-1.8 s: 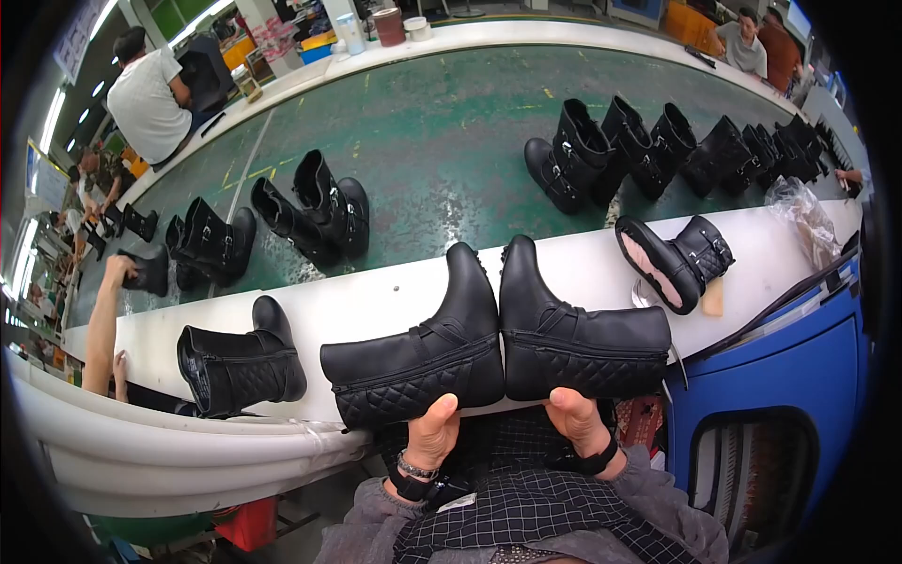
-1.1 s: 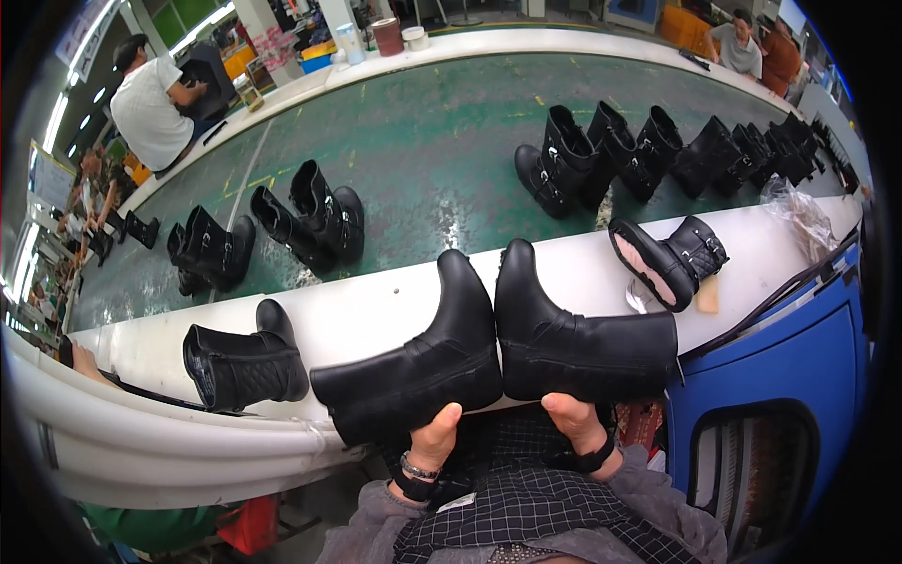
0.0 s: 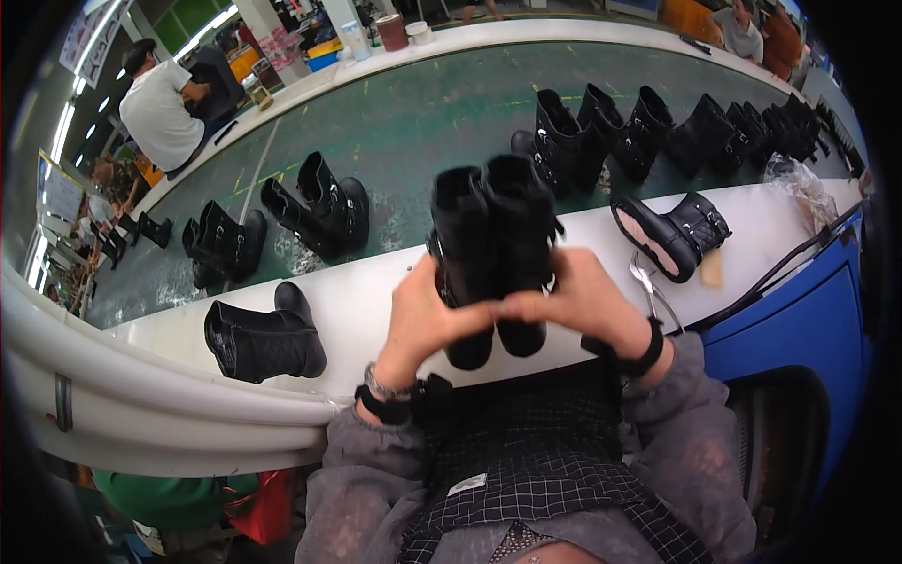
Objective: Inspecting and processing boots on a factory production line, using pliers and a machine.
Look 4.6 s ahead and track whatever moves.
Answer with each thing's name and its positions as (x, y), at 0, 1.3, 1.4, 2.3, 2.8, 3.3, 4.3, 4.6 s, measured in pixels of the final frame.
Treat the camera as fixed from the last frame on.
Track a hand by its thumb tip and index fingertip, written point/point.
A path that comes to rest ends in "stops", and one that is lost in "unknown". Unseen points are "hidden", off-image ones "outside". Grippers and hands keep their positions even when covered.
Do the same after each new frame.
black buckled boot 1: (462, 265) (441, 204) (444, 212) (448, 217) (360, 172) (335, 191) stops
black buckled boot 2: (521, 254) (493, 186) (496, 194) (500, 245) (408, 188) (398, 194) stops
black buckled boot 3: (552, 138) (552, 138) (552, 138) (552, 138) (552, 138) (552, 138) (482, 312) (494, 299)
black buckled boot 4: (599, 134) (599, 134) (599, 134) (599, 134) (599, 134) (599, 134) (599, 134) (569, 142)
left hand: (495, 311)/(465, 263) (460, 199)/(450, 216) (465, 213)/(448, 219) (448, 236)/(427, 217) (384, 194)/(361, 188) (492, 331)/(483, 306) (528, 345)/(510, 315) (528, 338)/(504, 310)
right hand: (503, 307)/(521, 277) (501, 173)/(506, 211) (504, 184)/(512, 219) (532, 338)/(539, 327) (534, 336)/(540, 333) (544, 254)/(552, 198) (541, 286)/(546, 252) (570, 162)/(585, 155)

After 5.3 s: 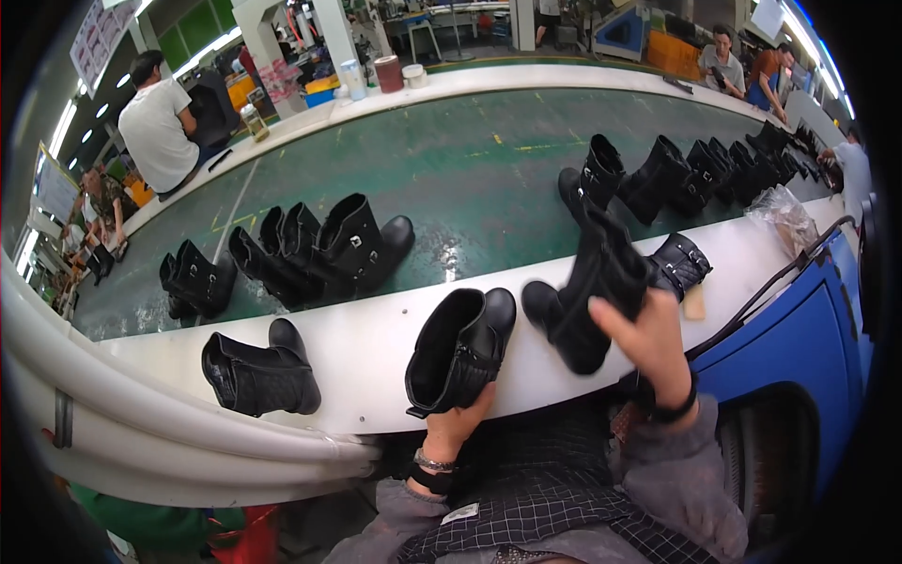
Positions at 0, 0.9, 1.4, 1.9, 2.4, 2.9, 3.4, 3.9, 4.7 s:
black buckled boot 3: (459, 351) (435, 363) (438, 359) (476, 388) (505, 357) (475, 233) (471, 235) (472, 296) (459, 287)
black buckled boot 4: (592, 296) (559, 346) (562, 345) (549, 375) (570, 358) (531, 234) (521, 233) (524, 288) (512, 314)
left hand: (491, 385)/(472, 358) (444, 380)/(451, 367) (458, 385)/(457, 364) (510, 411)/(498, 395) (529, 399)/(510, 352) (493, 221)/(469, 220) (485, 216)/(472, 221) (492, 328)/(446, 283) (491, 299)/(467, 278)
right hand: (597, 311)/(605, 284) (566, 362)/(545, 352) (563, 373)/(550, 354) (517, 417)/(536, 368) (537, 402)/(555, 335) (515, 182)/(514, 211) (512, 198)/(523, 226) (520, 323)/(536, 266) (559, 370)/(570, 331)

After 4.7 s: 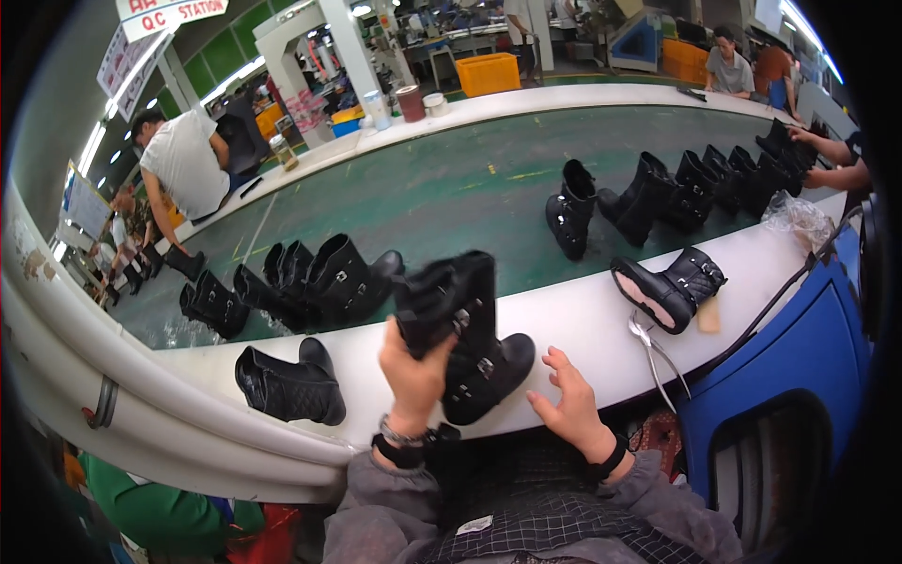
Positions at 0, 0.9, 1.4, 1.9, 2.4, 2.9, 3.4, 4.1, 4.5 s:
black buckled boot 3: (423, 317) (377, 250) stops
black buckled boot 4: (472, 343) (420, 250) stops
black buckled boot 5: (572, 209) (572, 209) (572, 209) (533, 248) (452, 367) (464, 363) (468, 367) (461, 371) (450, 374)
black buckled boot 6: (637, 199) (637, 199) (637, 199) (637, 199) (637, 199) (617, 203) (563, 292) (567, 328) (545, 330)
left hand: (449, 329)/(426, 309) (453, 349)/(434, 325) (500, 397)/(491, 379) (505, 399)/(477, 368) (499, 402)/(457, 367) (499, 395)/(477, 373) (506, 399)/(491, 379) (505, 405)/(488, 380) (503, 403)/(476, 375)
right hand: (531, 396)/(544, 359) (597, 359)/(600, 347) (582, 229)/(592, 190) (528, 221)/(539, 217) (506, 392)/(493, 333) (639, 198)/(644, 191) (602, 296)/(621, 294) (543, 384)/(556, 338) (545, 393)/(572, 331)

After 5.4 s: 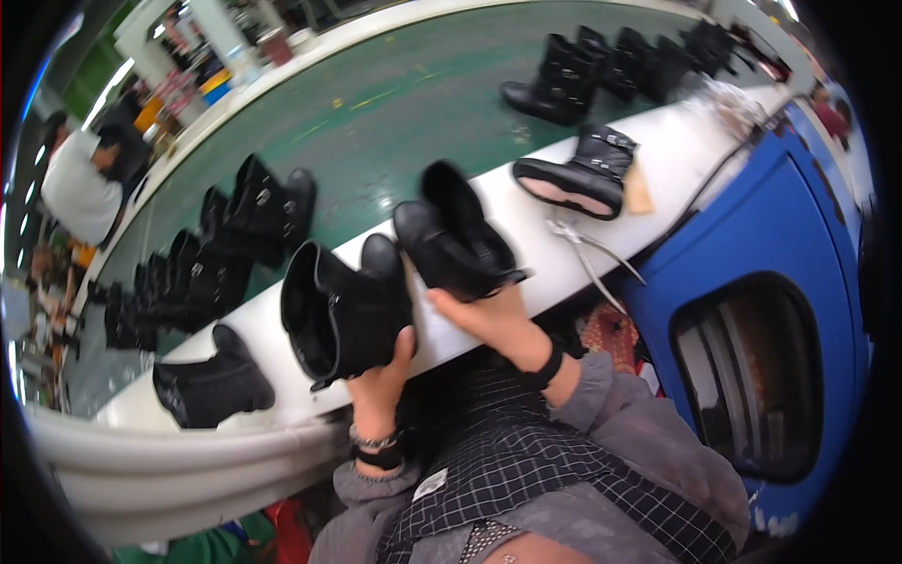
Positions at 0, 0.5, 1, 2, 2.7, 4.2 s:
black buckled boot 5: (347, 310) (350, 328) (353, 323) (403, 333) (390, 339) (330, 309)
black buckled boot 6: (454, 237) (481, 273) (475, 271) (468, 303) (449, 320) (456, 314)
left hand: (406, 332)/(378, 305) (378, 339)/(376, 317) (387, 340)/(380, 317) (442, 352)/(392, 337) (433, 363)/(414, 338) (450, 276)/(413, 247)
right hand: (437, 294)/(451, 259) (485, 295)/(478, 274) (481, 301)/(475, 277) (457, 348)/(467, 304) (448, 350)/(473, 323) (608, 285)/(596, 245)

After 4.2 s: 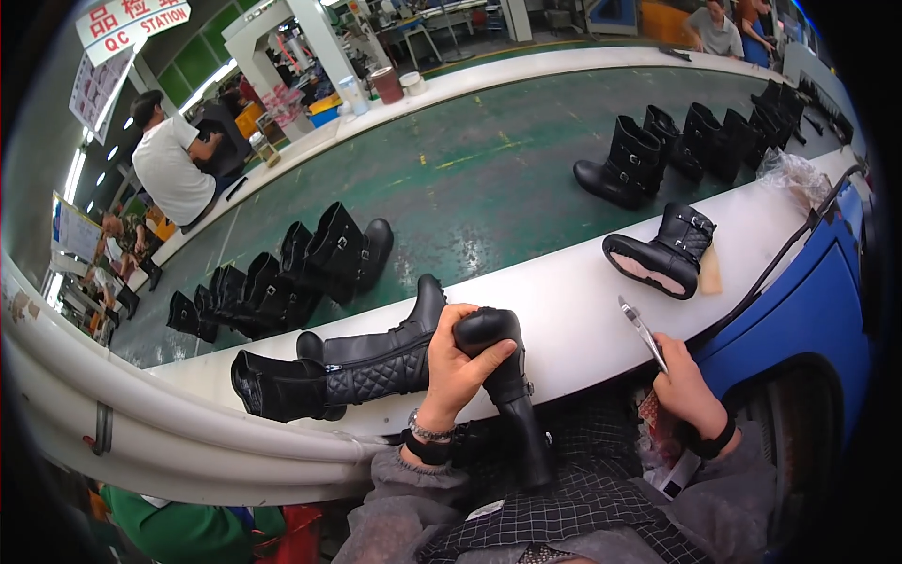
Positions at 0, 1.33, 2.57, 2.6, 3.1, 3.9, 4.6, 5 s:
black buckled boot 6: (507, 384) (518, 371) (526, 374) (530, 377) (613, 390) hidden hidden hidden
metal pliers: (644, 336) (551, 224) (612, 294) (610, 304) (643, 341) stops
left hand: (512, 346)/(484, 313) (527, 332)/(498, 302) (514, 328)/(490, 297) (514, 328)/(492, 296) (630, 340)/(604, 278) (531, 266)/(505, 243) unknown
right hand: (662, 372)/(657, 332) (605, 246)/(561, 207) (628, 321)/(626, 284) (627, 330)/(629, 295) (639, 397)/(584, 372) unknown

